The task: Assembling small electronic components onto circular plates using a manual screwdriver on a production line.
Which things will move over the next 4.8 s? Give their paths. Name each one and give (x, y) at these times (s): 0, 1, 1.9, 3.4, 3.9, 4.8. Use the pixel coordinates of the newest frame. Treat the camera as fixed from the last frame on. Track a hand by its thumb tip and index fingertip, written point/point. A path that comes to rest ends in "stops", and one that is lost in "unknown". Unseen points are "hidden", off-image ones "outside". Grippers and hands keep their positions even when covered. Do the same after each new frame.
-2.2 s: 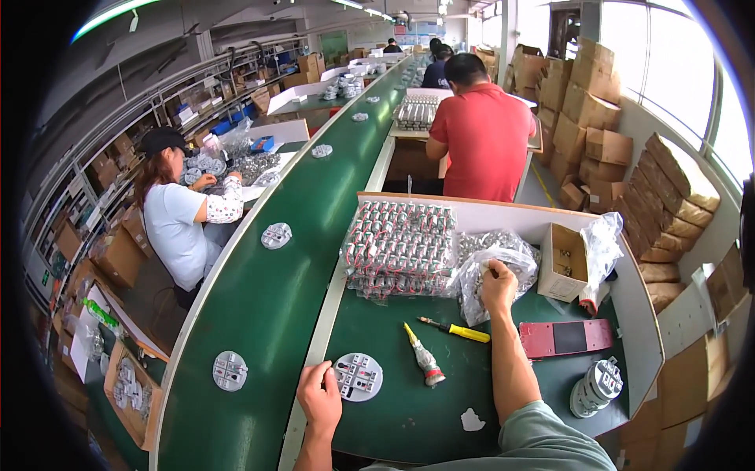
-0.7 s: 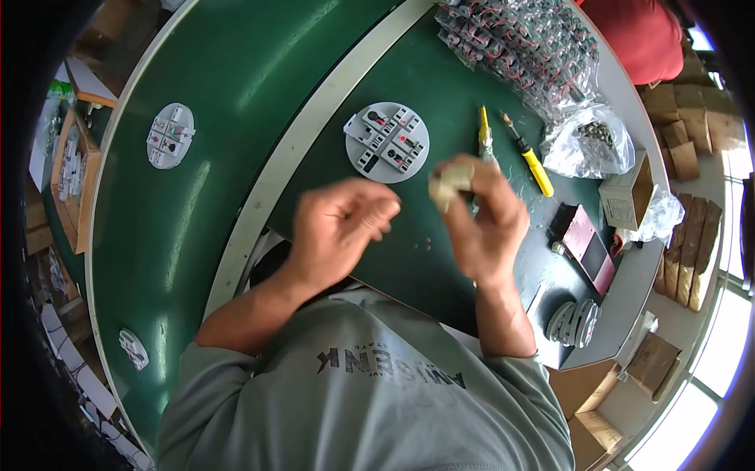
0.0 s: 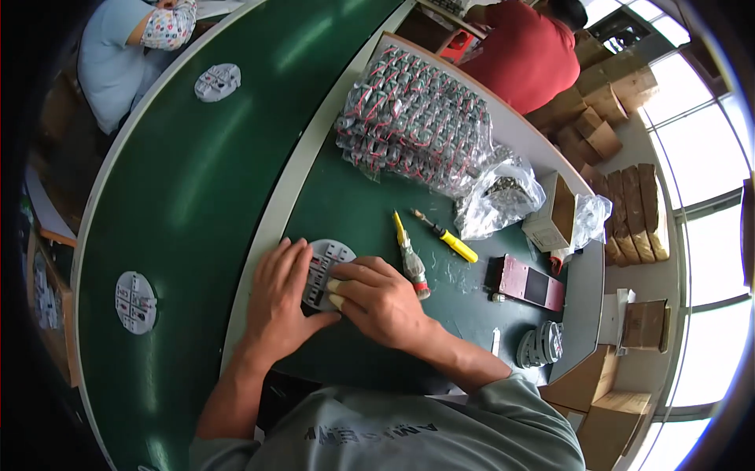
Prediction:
tape-wrapped tool with yellow tip and red band: (410, 258) (410, 258) (410, 258) (410, 258) (465, 246) (401, 280)
small motor with red and black wires: hidden hidden (356, 327) (314, 269) stops
left hand: (329, 310)/(308, 246) (335, 308)/(309, 243) (331, 343)/(335, 316) (310, 287)/(300, 242) (304, 288)/(305, 253) (309, 286)/(305, 261)
right hand: (345, 290)/(340, 270) (430, 130)/(433, 101) (361, 337)/(349, 317) (368, 265)/(377, 239) (432, 266)/(446, 234) (366, 290)/(383, 263)

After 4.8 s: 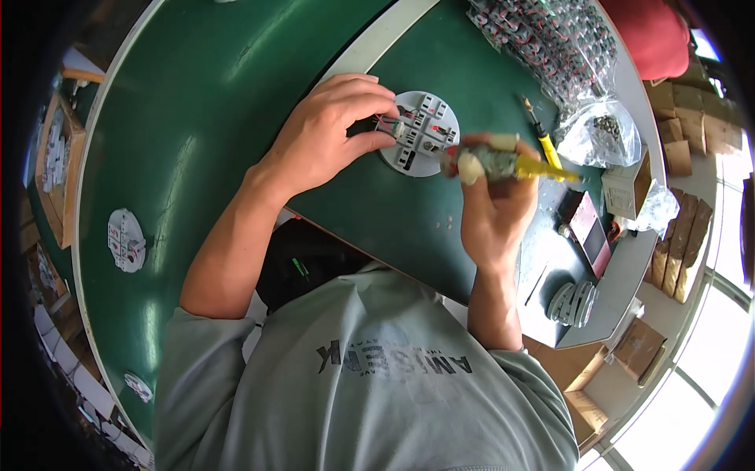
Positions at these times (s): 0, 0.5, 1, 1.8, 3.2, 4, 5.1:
round white plastic plate: (418, 133) (423, 137) (417, 124) (418, 127) (432, 122) (427, 117) (428, 111)
tape-wrapped tool with yellow tip and red band: (505, 164) (496, 167) (447, 128) (477, 136) (508, 135) stops
left hand: (386, 142)/(392, 110) (379, 148)/(391, 118) (384, 156)/(402, 99) (385, 149)/(402, 89) (426, 135)/(423, 123) (410, 147)/(404, 108) (414, 151)/(429, 99)
right hand: (461, 162)/(490, 138) (457, 168)/(480, 144) (407, 138)/(426, 105) (446, 144)/(472, 120) (578, 114)/(585, 108) (590, 112)/(594, 110) (583, 107)/(587, 109)

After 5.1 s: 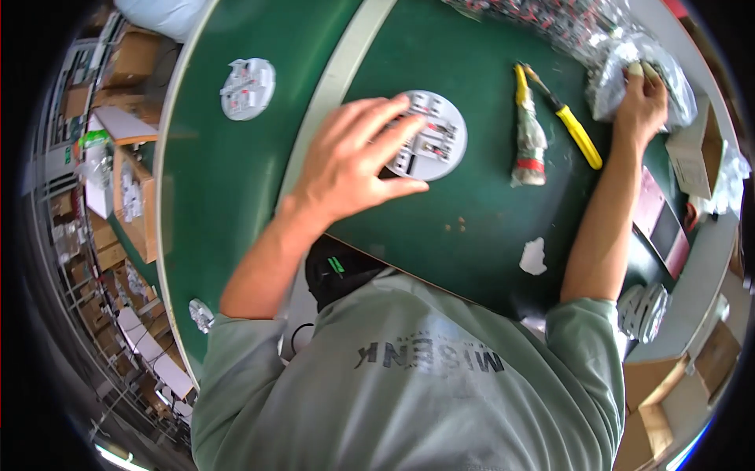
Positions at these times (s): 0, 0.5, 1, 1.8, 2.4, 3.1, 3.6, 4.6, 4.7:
round white plastic plate: (422, 135) (419, 139) (419, 144) (418, 149) (422, 152) (284, 21) (317, 17) (310, 41) (310, 41)
round white plastic plate: (248, 88) (248, 88) (248, 88) (248, 88) (248, 88) (248, 88) (233, 169) (453, 137) (453, 137)
left hand: (422, 182)/(420, 121) (369, 85)/(394, 127) (364, 80)/(399, 135) (365, 85)/(392, 139) (373, 90)/(398, 145) (270, 52)/(270, 44) (224, 136)/(227, 133) (312, 32)/(307, 33) (311, 33)/(307, 34)
right hand: (633, 66)/(639, 67) (638, 68)/(642, 68) (638, 71)/(643, 71) (632, 70)/(639, 70) (629, 73)/(636, 72) (639, 82)/(645, 78) (644, 79)/(650, 74) (623, 76)/(625, 72) (623, 77)/(625, 73)

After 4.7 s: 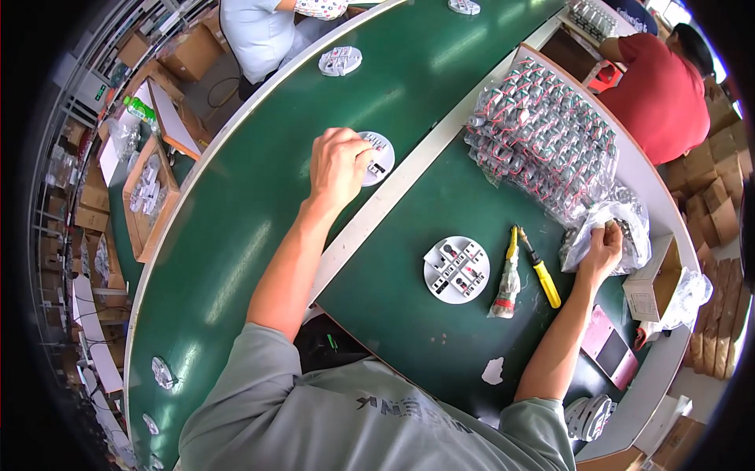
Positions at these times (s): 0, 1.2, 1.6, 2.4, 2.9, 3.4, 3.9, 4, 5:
round white plastic plate: (370, 158) (347, 175) (266, 196) stops
round white plastic plate: (457, 268) (457, 268) (457, 268) (450, 266) (453, 269) (456, 265) (456, 252) stops
small motor with red and black wires: hidden hidden hidden hidden hidden (534, 123) (456, 277) (452, 290) (439, 256)
left hand: (372, 149)/(368, 148) (337, 164)/(336, 156) (370, 225)/(363, 171) (442, 298)/(443, 238) (440, 305)/(444, 244) (446, 301)/(450, 241) (444, 286)/(438, 260) (446, 296)/(437, 289) (423, 280)/(447, 220)
right hand: (600, 222)/(603, 218) (592, 215)/(599, 211) (600, 214)/(607, 212) (458, 290)/(457, 278) (524, 193)/(534, 168) (531, 131)/(539, 113) (464, 289)/(468, 272) (458, 305)/(463, 290) (443, 264)/(445, 252)

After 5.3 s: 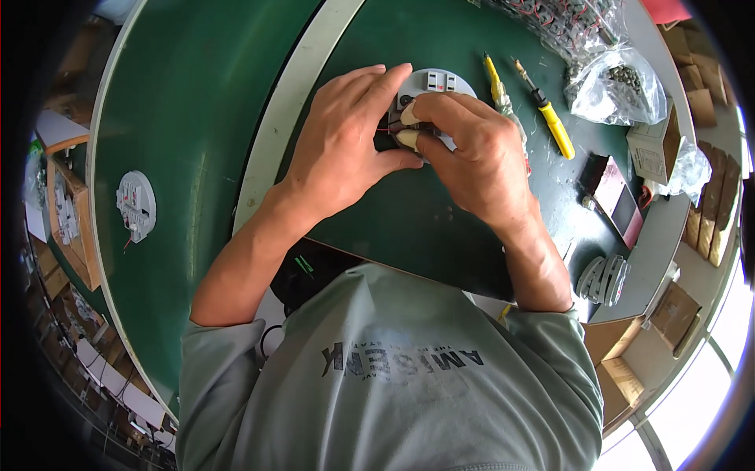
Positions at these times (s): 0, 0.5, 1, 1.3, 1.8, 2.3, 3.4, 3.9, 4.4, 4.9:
round white plastic plate: (432, 112) (431, 113) (423, 105) (413, 100) (428, 98) (427, 87) (486, 67) (488, 64) (470, 61) (461, 56)
tape-wrapped tool with yellow tip and red band: (505, 108) (505, 108) (537, 95) (494, 85) (529, 112) (488, 109) (546, 111) stops
small motor with red and black wires: (403, 127) (399, 112) (399, 112) (399, 112) (399, 112) (399, 112) (442, 70) hidden hidden hidden
left hand: (399, 151)/(412, 69) (404, 157)/(399, 71) (398, 152)/(395, 66) (395, 147)/(399, 64) (406, 139)/(416, 57) (401, 129)/(414, 50) (442, 92)/(449, 46) (445, 105)/(462, 51) (421, 14)/(420, 54) (420, 17)/(416, 58)
right hand: (415, 140)/(415, 121) (459, 122)/(464, 90) (518, 129)/(528, 106) (433, 109)/(476, 51) (459, 113)/(504, 78) (442, 112)/(470, 78) (590, 57)/(599, 54) (601, 58)/(607, 58) (621, 61)/(624, 61) (623, 61)/(626, 63)

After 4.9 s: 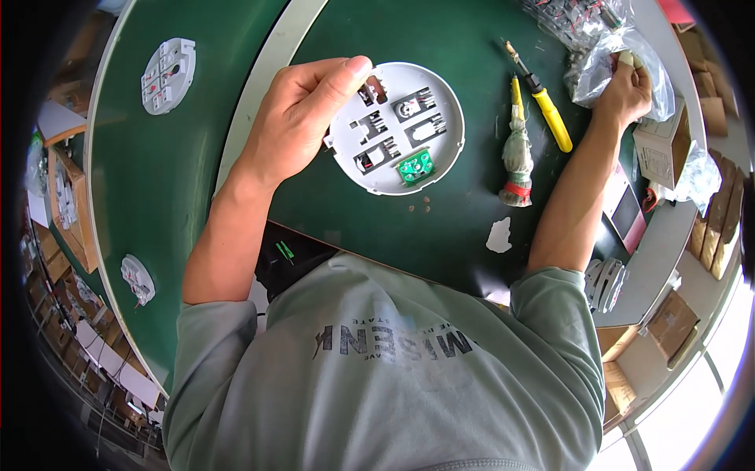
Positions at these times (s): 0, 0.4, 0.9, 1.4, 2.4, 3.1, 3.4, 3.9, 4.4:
round white plastic plate: (396, 128) (400, 125) (415, 109) outside outside stops
round white plastic plate: (168, 75) (168, 75) (168, 75) (168, 75) (427, 77) (427, 70) (424, 76) (440, 81) (451, 73)
left hand: (357, 61)/(366, 106) (357, 61)/(370, 101) (373, 51)/(380, 91) outside (395, 125)/(408, 49) (407, 115)/(419, 20) (411, 126)/(418, 28) (421, 131)/(431, 34) (434, 131)/(443, 28)
right hand: (624, 54)/(627, 55) (622, 54)/(624, 54) (626, 56)/(626, 56) (624, 60)/(626, 60) (636, 62)/(635, 61) (453, 86)/(453, 67) (447, 102)/(448, 86) unknown

